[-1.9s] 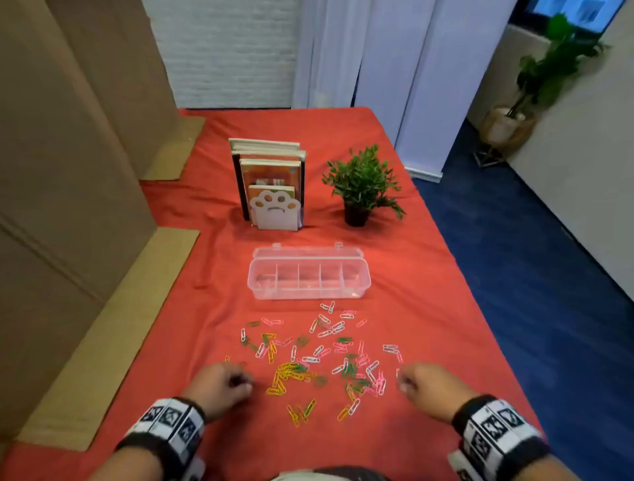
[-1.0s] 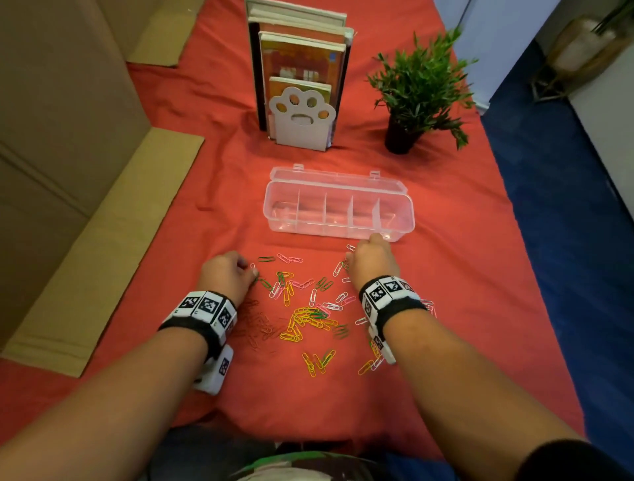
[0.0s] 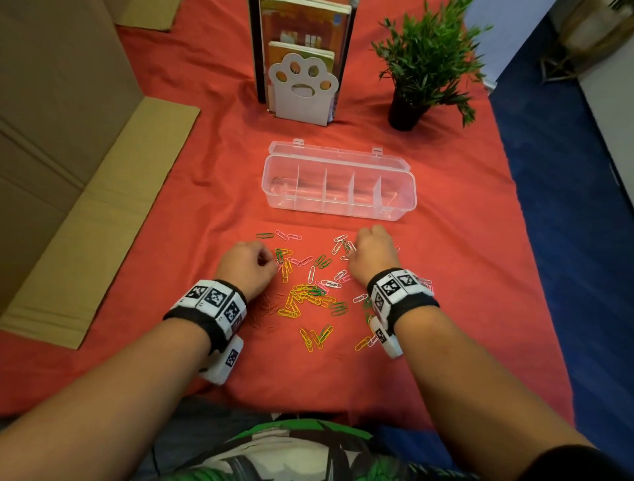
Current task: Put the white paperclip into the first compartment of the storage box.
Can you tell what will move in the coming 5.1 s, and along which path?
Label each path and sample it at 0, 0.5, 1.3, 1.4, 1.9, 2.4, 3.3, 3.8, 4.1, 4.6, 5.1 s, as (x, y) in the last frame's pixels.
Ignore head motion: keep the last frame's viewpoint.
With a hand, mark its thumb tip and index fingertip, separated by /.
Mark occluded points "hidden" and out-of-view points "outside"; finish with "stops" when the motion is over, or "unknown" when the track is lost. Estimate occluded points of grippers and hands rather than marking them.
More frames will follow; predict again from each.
bunch of white paperclips: hidden hidden hidden hidden (286, 271) hidden hidden hidden hidden (328, 235) (305, 276)
left hand: (273, 262)/(269, 265) (282, 265)/(269, 269) (269, 260)/(261, 261) (267, 257)/(270, 253) (288, 265)/(309, 256) (305, 271)/(305, 272) (341, 255)/(345, 247) (335, 246)/(343, 239) (347, 245)/(350, 242) (328, 238)/(323, 244) (312, 260)/(327, 267)
right hand: (352, 252)/(360, 243) (370, 250)/(374, 250) (369, 250)/(369, 241) (367, 246)/(370, 246) (358, 245)/(354, 247) (354, 246)/(355, 242) (357, 257)/(364, 245) (357, 264)/(364, 250) (375, 264)/(374, 258) (373, 252)/(370, 244) (378, 256)/(372, 249)

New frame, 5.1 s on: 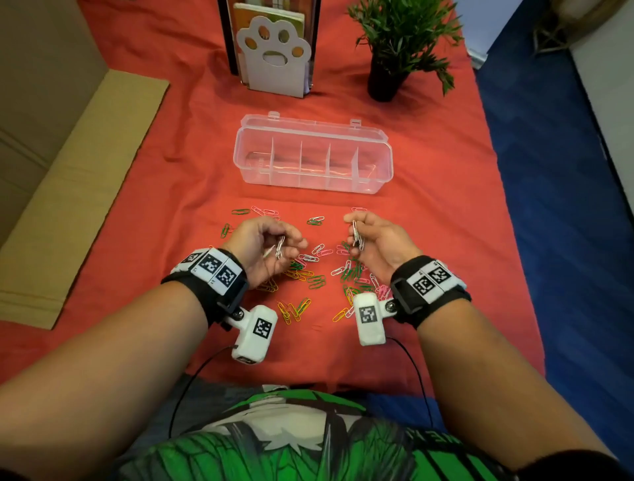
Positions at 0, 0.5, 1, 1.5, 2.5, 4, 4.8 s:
bunch of white paperclips: (277, 248) (284, 243) (290, 237) hidden hidden hidden hidden
bunch of white paperclips: (357, 236) (376, 244) (395, 252) hidden hidden hidden hidden
left hand: (285, 232)/(298, 238) (308, 255)/(300, 252) (290, 234)/(298, 237) (317, 256)/(309, 251) (323, 243)/(325, 232) (323, 214)/(319, 232) (321, 219)/(319, 211)
right hand: (353, 227)/(346, 220) (341, 266)/(335, 259) (392, 236)/(388, 235) (403, 250)/(402, 243) (377, 278)/(382, 261) (408, 264)/(401, 270) (387, 263)/(384, 271)

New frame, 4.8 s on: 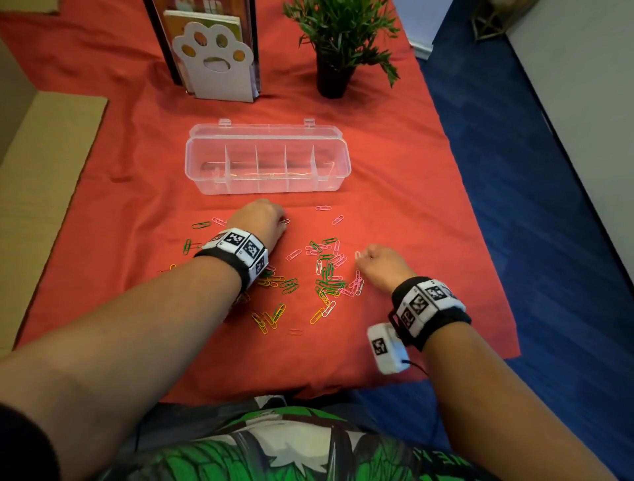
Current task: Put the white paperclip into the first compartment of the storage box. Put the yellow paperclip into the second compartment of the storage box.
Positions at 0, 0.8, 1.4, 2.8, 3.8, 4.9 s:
bunch of white paperclips: hidden (194, 151) (203, 167) hidden hidden hidden
bunch of white paperclips: hidden (294, 214) (222, 153) hidden hidden hidden
left hand: (285, 221)/(283, 214) (192, 129)/(192, 128) (164, 148)/(167, 145) (307, 268)/(312, 262) (302, 265)/(300, 262) (176, 228)/(181, 221)
right hand: (357, 257)/(355, 265) (286, 197)/(284, 199) (216, 144)/(203, 129) (357, 278)/(362, 274) (329, 286)/(335, 290) (212, 157)/(189, 138)

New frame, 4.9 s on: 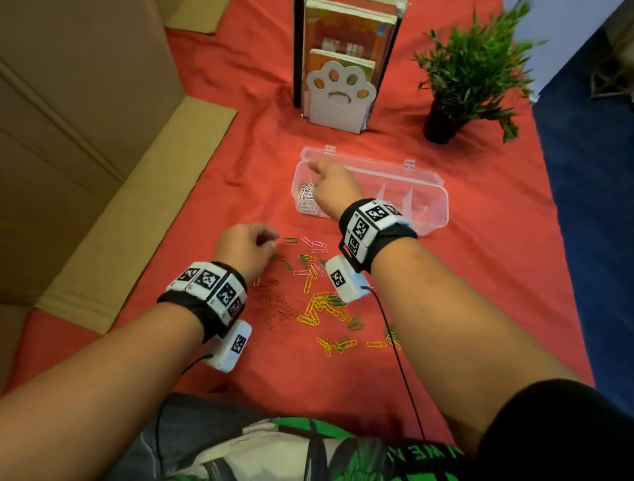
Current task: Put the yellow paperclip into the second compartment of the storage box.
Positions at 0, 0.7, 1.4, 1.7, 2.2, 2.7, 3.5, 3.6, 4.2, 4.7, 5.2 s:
bunch of yellow paperclips: hidden hidden (302, 291) hidden hidden hidden (317, 282) (304, 292) hidden hidden hidden
bunch of yellow paperclips: hidden hidden (373, 291) hidden hidden hidden hidden hidden hidden (340, 304) (351, 302)
left hand: (274, 242)/(278, 235) (315, 322)/(317, 311) (311, 278)/(317, 278) (320, 306)/(321, 294) (313, 310)/(310, 307) (322, 283)/(326, 289) (313, 288)/(318, 283) (305, 283)/(312, 282) (300, 267)/(306, 268) (317, 284)/(305, 287) (311, 290)/(311, 300)
right hand: (323, 185)/(306, 164) (333, 311)/(334, 300) (378, 274)/(369, 278) (351, 315)/(348, 321) (363, 326)/(365, 323) (394, 299)/(390, 304) (392, 299)/(379, 300) (388, 303)/(376, 302) (320, 305)/(324, 293) (344, 305)/(333, 302) (330, 348)/(334, 332)

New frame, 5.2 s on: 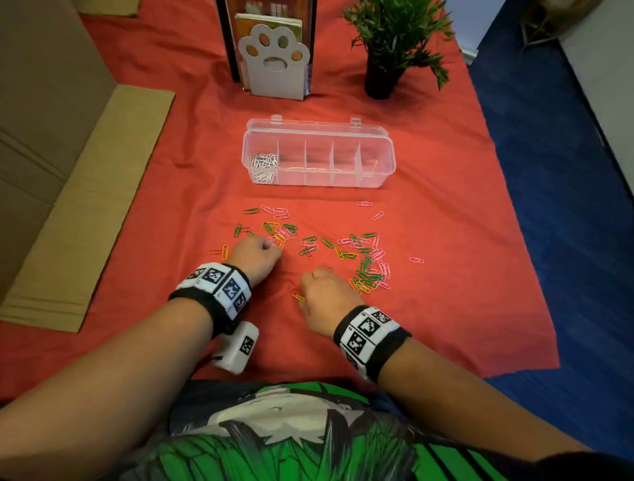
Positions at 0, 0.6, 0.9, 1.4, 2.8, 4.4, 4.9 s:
bunch of yellow paperclips: (317, 256) (328, 251) (340, 246) hidden hidden (338, 216) (350, 211)
left hand: (277, 251)/(278, 260) (235, 230)/(241, 240) (237, 249)/(225, 253) (230, 255)/(214, 251) (266, 228)/(257, 228) (292, 220)/(292, 231) unknown
right hand: (304, 302)/(307, 287) (333, 257)/(320, 251) (337, 230)/(328, 235) (268, 261)/(271, 256) (279, 234)/(286, 231) (342, 213)/(329, 201) (354, 204)/(340, 199)

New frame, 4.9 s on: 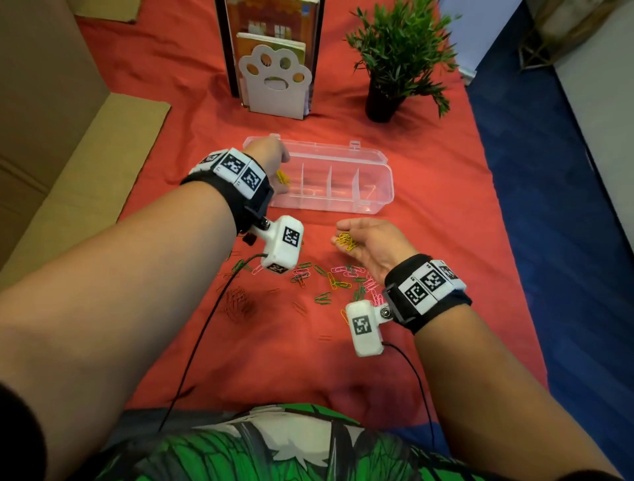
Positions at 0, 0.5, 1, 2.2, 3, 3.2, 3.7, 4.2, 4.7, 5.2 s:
small bunch of yellow paperclips: hidden (351, 318) (351, 318) hidden hidden (376, 293) hidden hidden hidden (348, 239)
tangled yellow and green paperclips: hidden hidden (339, 284) (339, 284) (336, 276) (327, 273) (314, 266) (322, 246) (326, 226) (314, 217)
right hand: (350, 235)/(336, 227) (305, 168)/(295, 151) (360, 259)/(351, 261) (362, 303)/(356, 299) (361, 298)/(351, 291) (366, 277)/(364, 274) (319, 263)/(318, 265) (335, 240)/(337, 245) (342, 240)/(343, 241) (330, 217)/(330, 220)

